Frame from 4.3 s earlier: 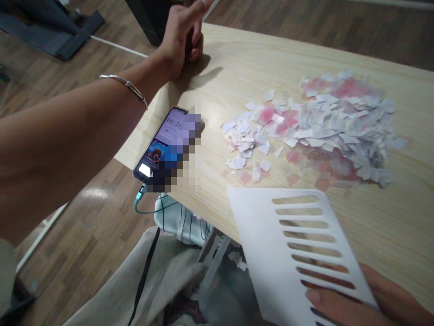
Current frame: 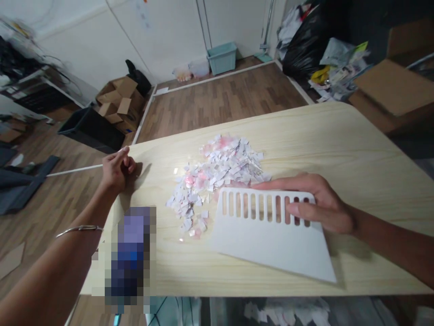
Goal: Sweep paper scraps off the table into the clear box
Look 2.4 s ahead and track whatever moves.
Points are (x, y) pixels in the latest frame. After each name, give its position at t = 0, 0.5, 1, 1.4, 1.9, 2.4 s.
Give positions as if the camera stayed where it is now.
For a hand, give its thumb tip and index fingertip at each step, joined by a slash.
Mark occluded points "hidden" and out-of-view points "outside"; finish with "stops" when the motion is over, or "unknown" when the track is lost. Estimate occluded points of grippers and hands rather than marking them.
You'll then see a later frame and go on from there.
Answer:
white slotted plastic scraper: (270, 230) (270, 220) (269, 224) (268, 232) (273, 232) (249, 245)
right hand: (279, 207)/(251, 189) (281, 199)/(253, 183) (280, 197)/(257, 184) (282, 206)/(254, 189) (282, 201)/(256, 188) (268, 219)/(247, 200)

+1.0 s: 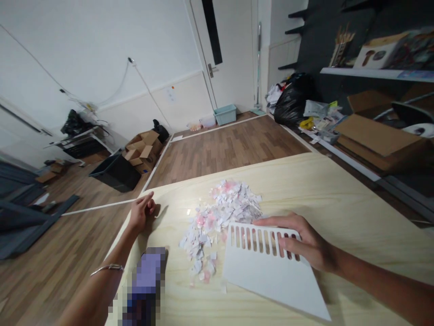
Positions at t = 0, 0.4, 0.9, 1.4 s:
white slotted plastic scraper: (268, 264) (265, 271) (270, 271) (251, 286)
right hand: (273, 237)/(255, 224) (272, 245)/(251, 229) (272, 240)/(254, 228) (263, 257)/(246, 240)

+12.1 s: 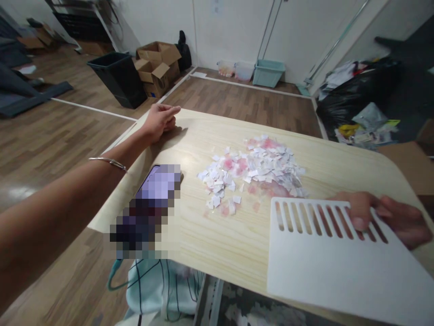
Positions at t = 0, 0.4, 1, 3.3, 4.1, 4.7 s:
white slotted plastic scraper: (336, 257) (331, 323) outside hidden (231, 269) (239, 311)
left hand: (183, 108)/(166, 113) (185, 115)/(164, 118) (174, 132)/(173, 125) (155, 156)/(156, 153) (151, 154)/(156, 150) (150, 155)/(156, 151)
right hand: (373, 193)/(361, 222) (405, 305)/outside outside unknown

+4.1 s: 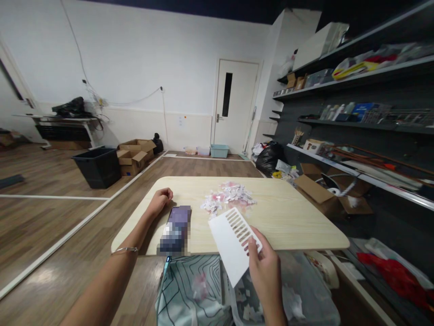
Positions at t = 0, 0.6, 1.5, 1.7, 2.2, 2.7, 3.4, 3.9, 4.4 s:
white slotted plastic scraper: (233, 243) (241, 252) (236, 249) (232, 255) (231, 252) (231, 258) (234, 250) (243, 247) (236, 251)
right hand: (251, 235)/(248, 228) (259, 237)/(254, 231) (251, 238)/(249, 232) (250, 240)/(246, 234) (247, 239)/(243, 232) (249, 239)/(243, 233) (255, 237)/(249, 229) (262, 237)/(257, 229) (256, 238)/(249, 232)

